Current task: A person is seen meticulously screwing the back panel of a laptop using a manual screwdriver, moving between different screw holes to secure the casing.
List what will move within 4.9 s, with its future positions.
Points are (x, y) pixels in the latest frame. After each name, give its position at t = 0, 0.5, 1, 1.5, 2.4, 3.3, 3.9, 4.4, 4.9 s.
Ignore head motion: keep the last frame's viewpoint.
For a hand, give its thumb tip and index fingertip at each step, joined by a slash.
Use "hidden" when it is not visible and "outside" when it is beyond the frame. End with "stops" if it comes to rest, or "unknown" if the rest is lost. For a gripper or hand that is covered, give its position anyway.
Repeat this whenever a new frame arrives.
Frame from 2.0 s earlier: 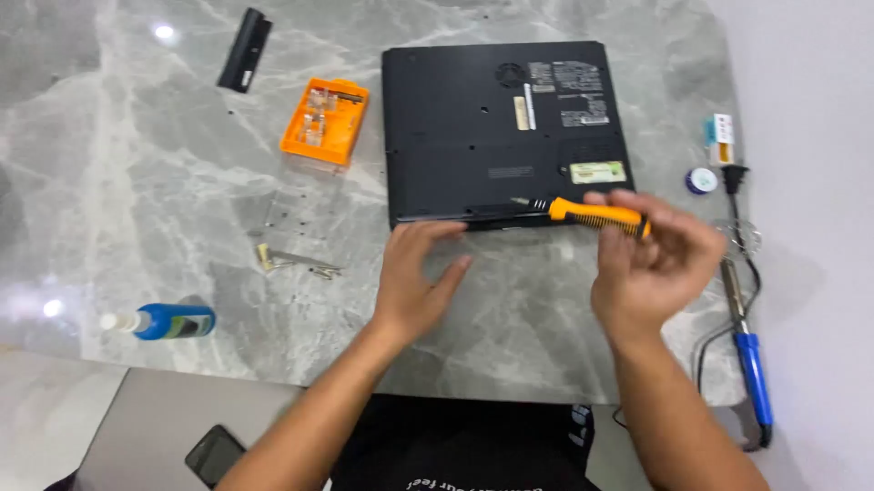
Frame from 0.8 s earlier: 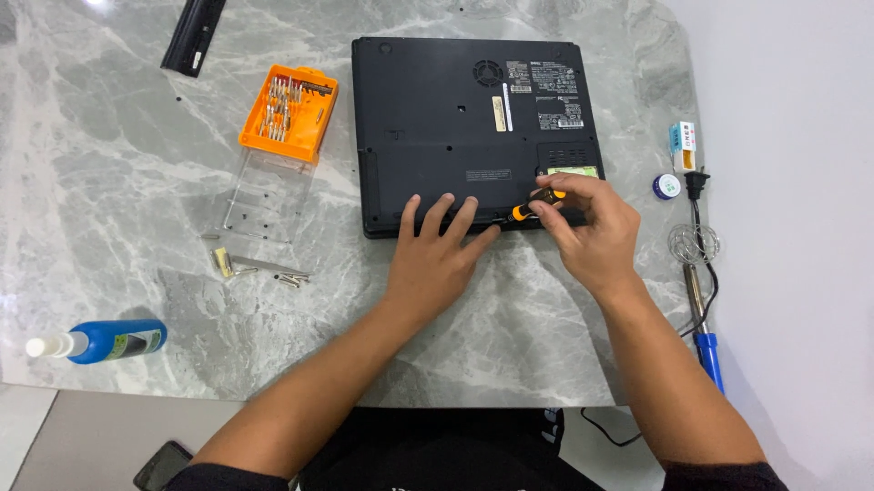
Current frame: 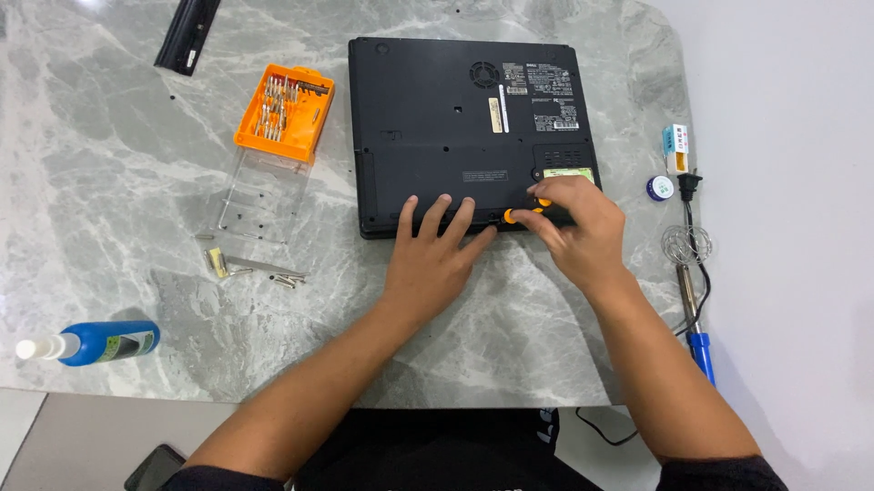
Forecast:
orange and black screwdriver: (524, 210) (516, 206) (519, 206) (512, 213) (511, 207) (513, 208) (513, 203) (542, 191) (237, 170)
left hand: (467, 244)/(488, 228) (469, 245)/(485, 232) (469, 245)/(483, 235) (471, 248)/(483, 237) (466, 245)/(485, 235) (466, 246)/(485, 231) (468, 248)/(481, 230) (416, 267)/(433, 237) (224, 272)/(181, 250)
right hand: (516, 206)/(535, 191) (522, 197)/(519, 177) (517, 199)/(531, 180) (507, 203)/(516, 188) (515, 200)/(518, 181) (528, 205)/(530, 195) (521, 215)/(531, 182) (536, 195)/(567, 161) (227, 180)/(235, 139)

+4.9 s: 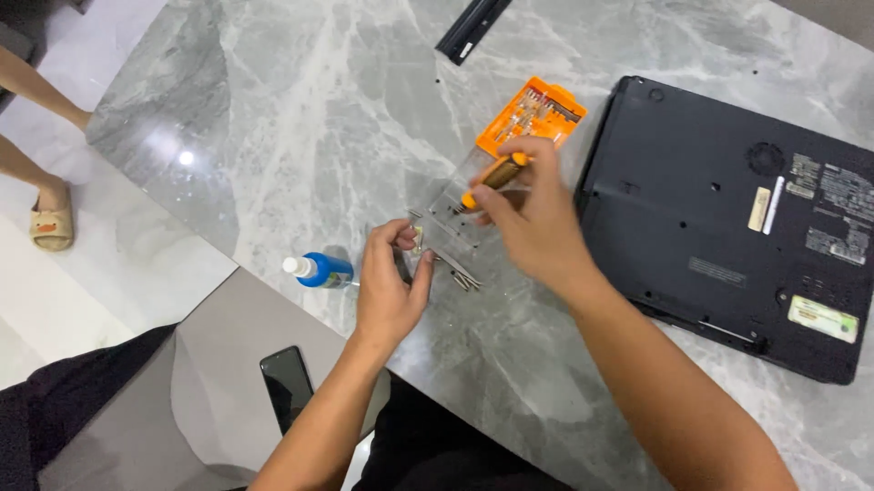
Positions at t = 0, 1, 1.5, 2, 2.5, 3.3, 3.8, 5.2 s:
orange and black screwdriver: (492, 181) (542, 200) (673, 293) (779, 385) (801, 425) outside (855, 380) (833, 375)
tiny black screw: hidden (460, 244) (573, 297) (622, 336) (663, 357) (814, 360) hidden hidden
left hand: (425, 254)/(405, 224) (453, 248)/(449, 219) (568, 298)/(573, 289) (622, 339)/(623, 329) (633, 342)/(635, 333) (626, 353)/(624, 323) (609, 356)/(625, 323) (611, 356)/(623, 328)
right hand: (480, 187)/(504, 153) (546, 195)/(572, 167) (688, 298)/(718, 268) (778, 389)/(840, 378) (783, 426)/(862, 444) outside (833, 381)/outside (815, 376)/(852, 365)

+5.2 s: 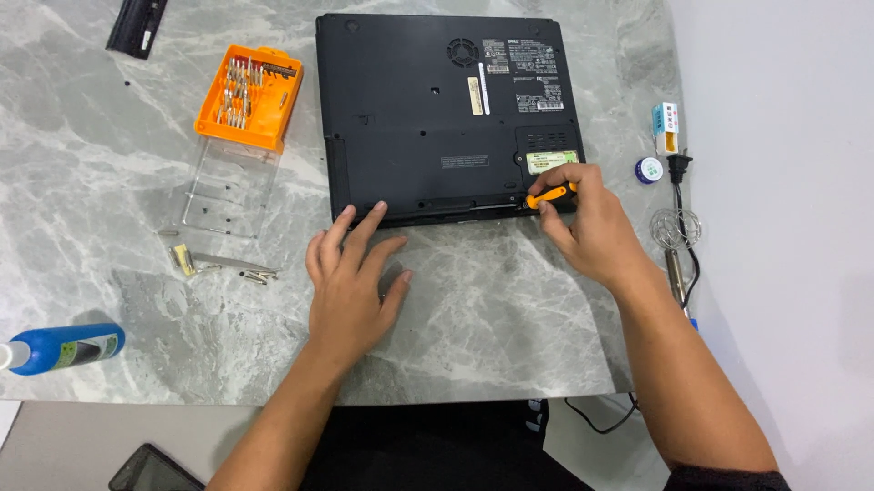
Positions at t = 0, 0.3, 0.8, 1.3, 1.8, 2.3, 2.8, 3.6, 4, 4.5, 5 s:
left hand: (407, 270)/(403, 241) (407, 270)/(405, 242) (407, 273)/(404, 248) (447, 289)/(452, 253) (513, 263)/(508, 208) (516, 262)/(512, 208) (518, 263)/(514, 208) (511, 264)/(502, 206) (493, 287)/(503, 255) (374, 42)/outside (395, 67)/(368, 17)
right hand: (542, 204)/(553, 182) (542, 204)/(553, 181) (563, 179)/(558, 137) (534, 178)/(549, 151) (550, 174)/(556, 165) (548, 185)/(560, 170) (565, 179)/(553, 157) (544, 178)/(545, 162) (532, 188)/(553, 161) (536, 199)/(559, 168) (529, 186)/(550, 171)

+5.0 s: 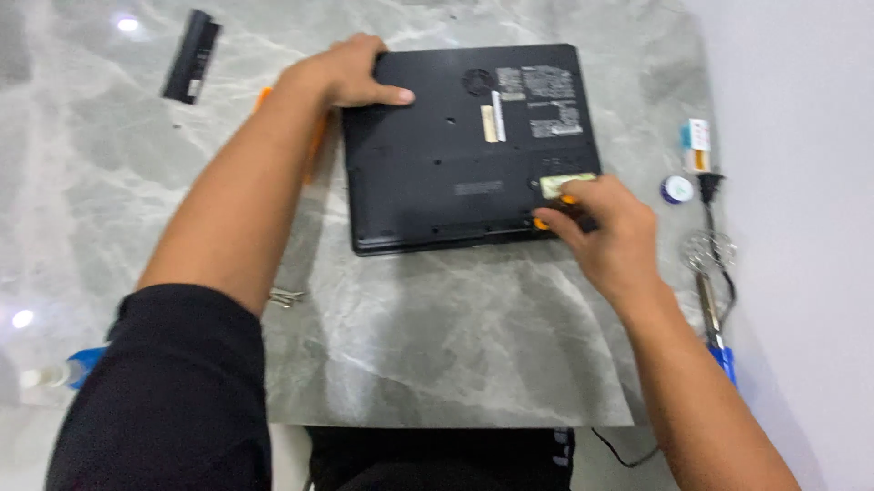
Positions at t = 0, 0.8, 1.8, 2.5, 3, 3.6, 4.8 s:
orange and black screwdriver: (553, 213) (551, 210) (669, 233) (638, 279) (719, 187) (741, 178) hidden
black laptop: (470, 146) (465, 149) (481, 171) (497, 180) (521, 99) (523, 126) (473, 129)
left hand: (409, 101)/(385, 55) (409, 98)/(385, 62) (417, 131)/(378, 86) (485, 145)/(433, 113) (458, 114)/(407, 69) (411, 155)/(387, 135) (335, 73)/(363, 77)
right hand: (539, 214)/(560, 199) (545, 200)/(582, 214) (703, 205)/(662, 224) (671, 253)/(630, 266) (790, 134)/(722, 161) (820, 118)/(740, 151) unknown

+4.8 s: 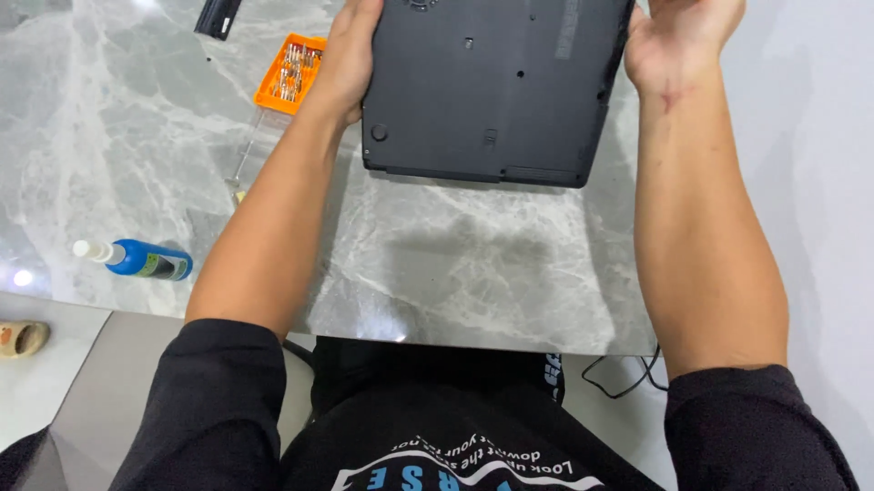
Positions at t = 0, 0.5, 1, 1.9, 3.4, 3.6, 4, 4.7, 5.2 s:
orange and black screwdriver: hidden (679, 3) (695, 21) (638, 81) (599, 152) (622, 170) (620, 167) (487, 203) (468, 200)
black laptop: (493, 57) (475, 52) (481, 42) (501, 125) (487, 134) stops
tiny black screw: hidden hidden hidden hidden hidden hidden (244, 147) (408, 187) (402, 196)
left hand: outside/(397, 4) outside/(386, 2) (349, 8)/outside (402, 93)/(397, 110) (264, 172)/(249, 179) (247, 169)/(233, 173) (240, 150)/(241, 150) (398, 189)/(402, 176) (398, 197)/(402, 185)

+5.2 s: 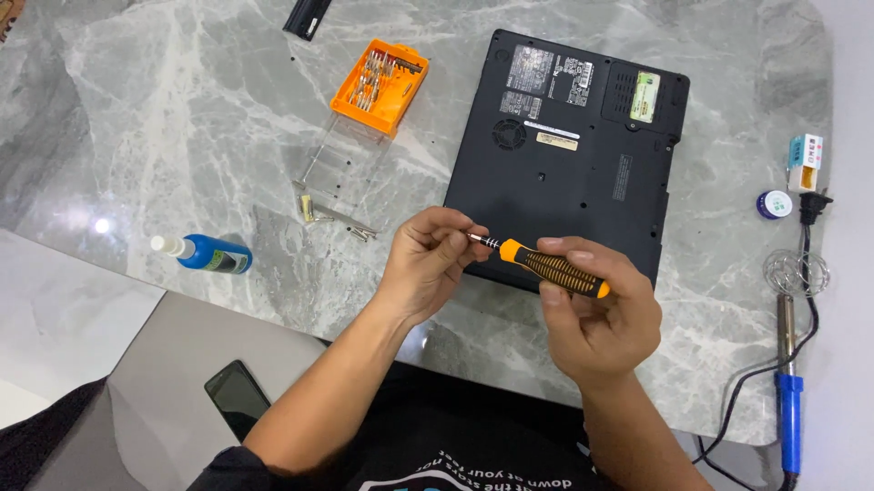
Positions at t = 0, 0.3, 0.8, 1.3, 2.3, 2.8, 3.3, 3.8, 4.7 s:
orange and black screwdriver: (544, 265) (545, 265) (544, 264) (545, 263) (639, 173) (617, 178) (611, 183) (615, 180) (599, 243)
black laptop: (567, 170) (567, 170) (567, 170) (567, 170) (567, 170) (567, 170) (567, 170) (567, 170) (543, 211)
tiny black screw: (466, 233) (467, 235) (467, 237) (469, 236) (593, 192) hidden hidden hidden (560, 237)
left hand: (462, 234)/(468, 223) (467, 237)/(472, 226) (471, 239)/(472, 229) (474, 242)/(475, 227) (553, 262)/(557, 220) (566, 250)/(567, 212) (565, 251)/(568, 210) (563, 295)/(577, 229) (496, 325)/(495, 301)
right hand: (549, 279)/(578, 256) (550, 276)/(576, 253) (543, 278)/(582, 259) (549, 275)/(578, 256) (635, 173)/(657, 132) (610, 181)/(621, 145) (605, 191)/(612, 158) (602, 187)/(629, 146) (590, 256)/(624, 212)

